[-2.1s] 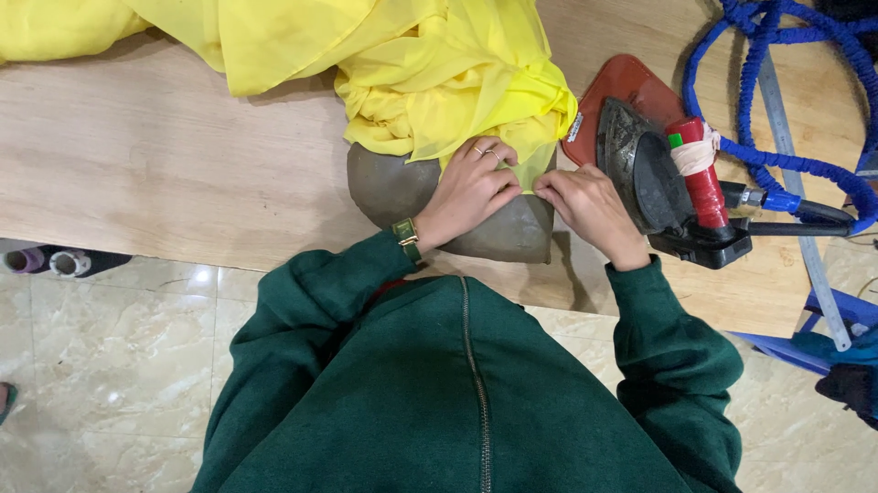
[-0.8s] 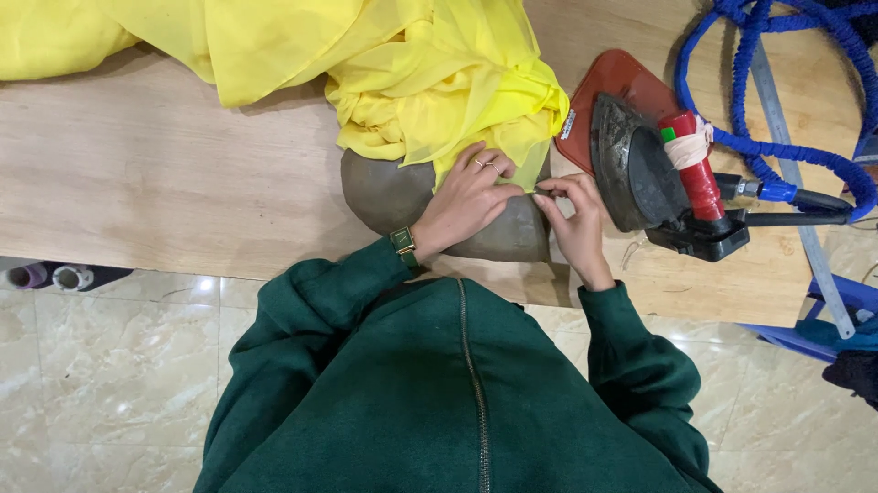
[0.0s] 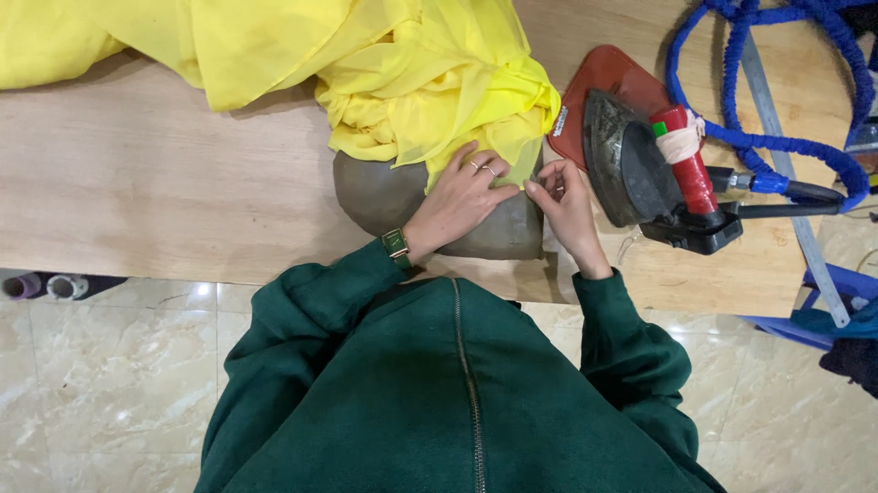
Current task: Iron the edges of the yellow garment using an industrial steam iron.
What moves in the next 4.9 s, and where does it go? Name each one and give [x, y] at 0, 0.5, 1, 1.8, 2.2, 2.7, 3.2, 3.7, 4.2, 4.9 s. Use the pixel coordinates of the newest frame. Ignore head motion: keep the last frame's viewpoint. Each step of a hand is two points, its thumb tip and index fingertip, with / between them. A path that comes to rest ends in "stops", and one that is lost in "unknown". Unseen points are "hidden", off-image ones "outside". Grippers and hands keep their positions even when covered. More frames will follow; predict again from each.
steam iron with red handle: [654, 173] [651, 167] [647, 203] [594, 247] [586, 246] [585, 244] [579, 241] [559, 237] [570, 241] [562, 241]
left hand: [500, 190]/[512, 191] [501, 189]/[514, 190] [505, 192]/[516, 192] [473, 201]/[485, 196] [472, 196]/[474, 188] [473, 198]/[462, 202] [468, 195]/[454, 197] [456, 201]/[449, 199] [448, 197]/[443, 197] [448, 193]/[431, 197]
right hand: [527, 183]/[543, 175] [663, 185]/[715, 148] [669, 174]/[680, 171] [584, 240]/[601, 213] [581, 239]/[596, 213] [579, 238]/[596, 211] [570, 238]/[588, 211] [550, 239]/[564, 206] [558, 238]/[574, 208] [549, 240]/[565, 207]

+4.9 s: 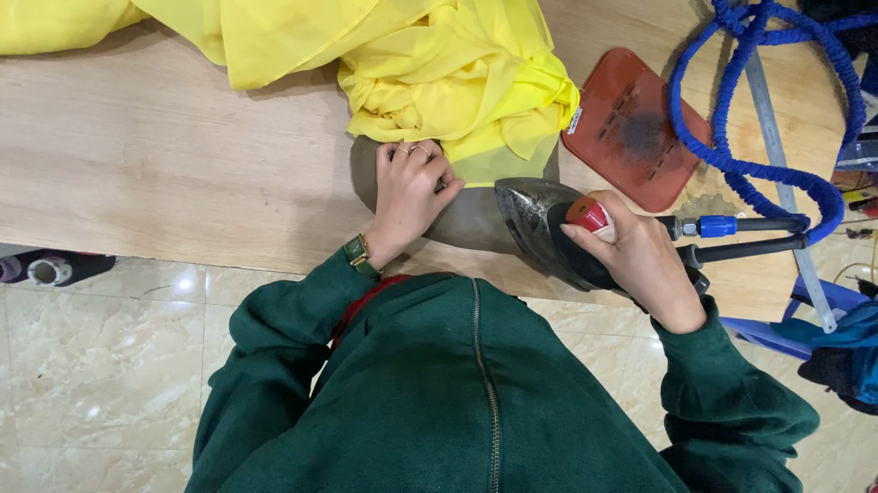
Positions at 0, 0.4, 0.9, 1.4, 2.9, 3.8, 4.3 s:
steam iron with red handle: [573, 234] [550, 229] [585, 232] [609, 237] [649, 175] stops
left hand: [458, 183]/[442, 186] [458, 183]/[444, 182] [457, 185]/[443, 182] [455, 185]/[442, 182] [480, 187]/[468, 186] [463, 199]/[461, 185] [471, 186]/[465, 187]
right hand: [562, 232]/[578, 201] [545, 231]/[560, 202] [572, 232]/[593, 205] [603, 224]/[620, 199] [559, 146]/[569, 133] [484, 220]/[484, 188] [488, 217]/[486, 186]

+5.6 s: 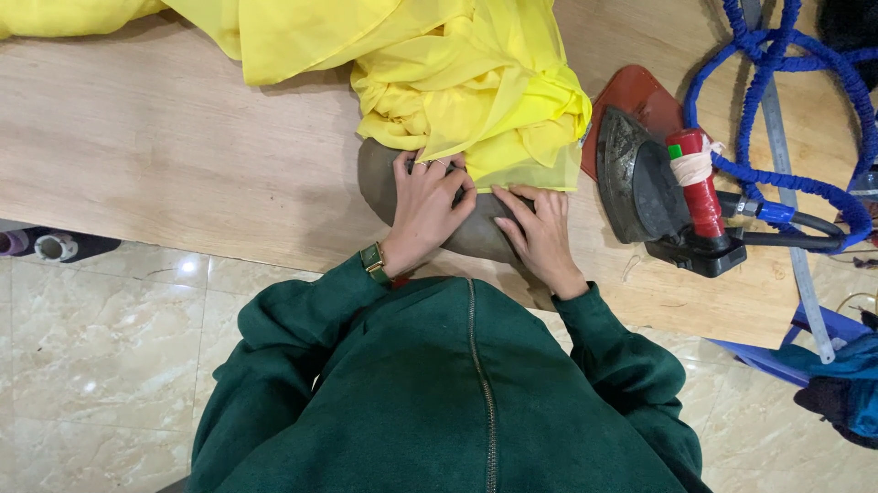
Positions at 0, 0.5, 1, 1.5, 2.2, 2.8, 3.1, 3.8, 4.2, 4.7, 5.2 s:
steam iron with red handle: [664, 189] [664, 189] [664, 189] [664, 189] [664, 189] [664, 189] [664, 189] [666, 183] [671, 180] [601, 230] [570, 233]
left hand: [470, 191]/[464, 193] [471, 198]/[472, 189] [471, 201]/[474, 195] [476, 197]/[469, 196] [472, 193]/[464, 193] [466, 192]/[467, 176] [463, 193]/[467, 194] [456, 188]/[477, 190] [460, 182]/[483, 184] [458, 184]/[480, 186] [457, 193]/[471, 191]
right hand: [497, 220]/[495, 190] [497, 222]/[494, 192] [496, 220]/[494, 192] [497, 220]/[494, 192] [496, 221]/[491, 192] [497, 221]/[490, 191] [507, 218]/[502, 190] [707, 162]/[740, 136] [692, 152]/[710, 119] [613, 240]/[629, 175] [565, 241]/[569, 188]

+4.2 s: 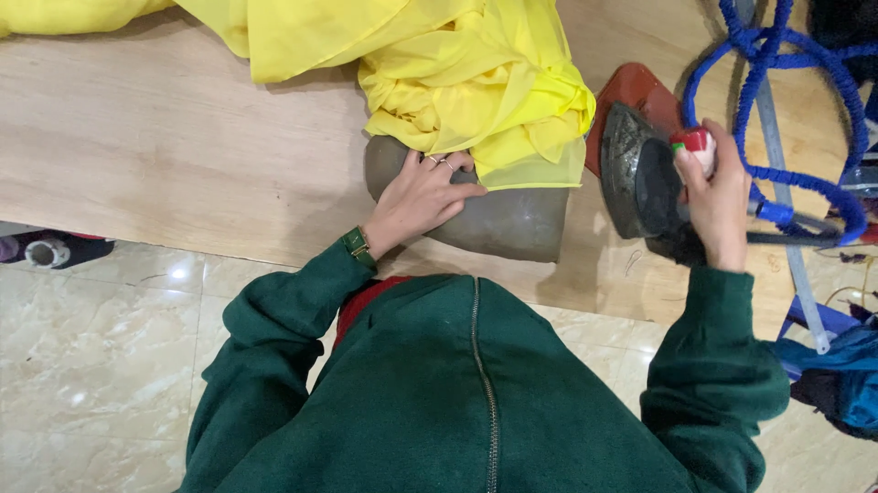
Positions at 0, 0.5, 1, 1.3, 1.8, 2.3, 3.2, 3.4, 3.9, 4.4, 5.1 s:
steam iron with red handle: [664, 183] [599, 233] [569, 236] [564, 239] [567, 240] [556, 238] [562, 238] [560, 237] [559, 237] [559, 236] [546, 236]
left hand: [458, 187]/[482, 189] [457, 189]/[478, 191] [455, 198]/[469, 196] [454, 196]/[469, 194] [454, 195]/[469, 196] [454, 194]/[465, 193] [474, 196]/[465, 174] [472, 193]/[466, 172] [464, 201]/[463, 190] [470, 188]/[461, 191] [463, 182]/[463, 174]
right hand: [684, 156]/[701, 124] [611, 242]/[625, 179] [564, 244]/[567, 193] [566, 247]/[570, 196] [570, 246]/[572, 198] [556, 247]/[557, 196] [558, 245]/[562, 193] [559, 245]/[563, 195] [559, 244]/[563, 193] [555, 244]/[559, 193] [546, 243]/[549, 193]

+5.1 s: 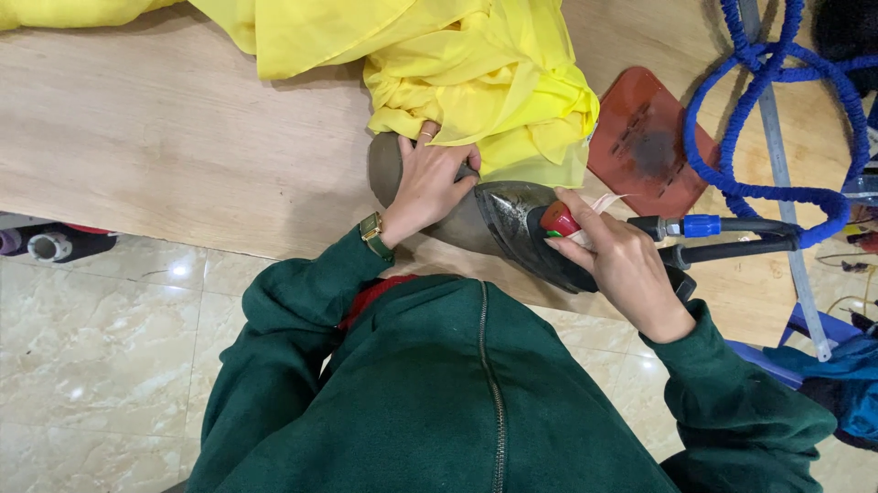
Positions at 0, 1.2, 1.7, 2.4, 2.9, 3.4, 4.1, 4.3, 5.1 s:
steam iron with red handle: [554, 236] [655, 231] [655, 183] stops
left hand: [471, 182]/[471, 174] [481, 240]/[496, 194] [478, 199]/[475, 192] [469, 198]/[464, 197] [471, 197]/[460, 198] [465, 199]/[458, 182] [466, 199]/[460, 185] [466, 198]/[461, 186] [469, 205]/[489, 202]
right hand: [555, 243]/[558, 193] [676, 195]/[693, 164] [666, 145]/[701, 113] [496, 204]/[501, 198] [496, 199]/[505, 198] [511, 203]/[523, 189] [520, 207]/[532, 194] [524, 204]/[534, 197] [531, 201]/[546, 195]

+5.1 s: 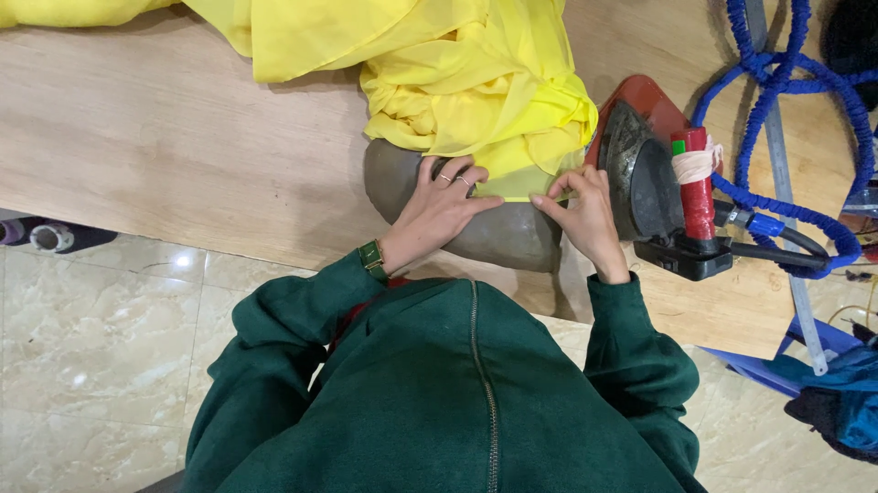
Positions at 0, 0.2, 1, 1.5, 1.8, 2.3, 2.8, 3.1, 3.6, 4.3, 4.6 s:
left hand: [473, 206]/[494, 204] [474, 206]/[495, 202] [473, 204]/[494, 201] [474, 202]/[492, 201] [474, 205]/[492, 201] [473, 204]/[492, 202] [472, 206]/[487, 202] [512, 199]/[500, 191] [513, 198]/[542, 202] [509, 193]/[540, 183] [510, 194]/[541, 193]
right hand: [536, 203]/[552, 198] [548, 208]/[559, 191] [547, 203]/[555, 200] [553, 198]/[566, 195] [600, 200]/[607, 191] [559, 204]/[564, 195] [556, 202]/[564, 198] [555, 200]/[569, 190] [553, 205]/[562, 192] [559, 199]/[564, 194] [560, 202]/[563, 196]

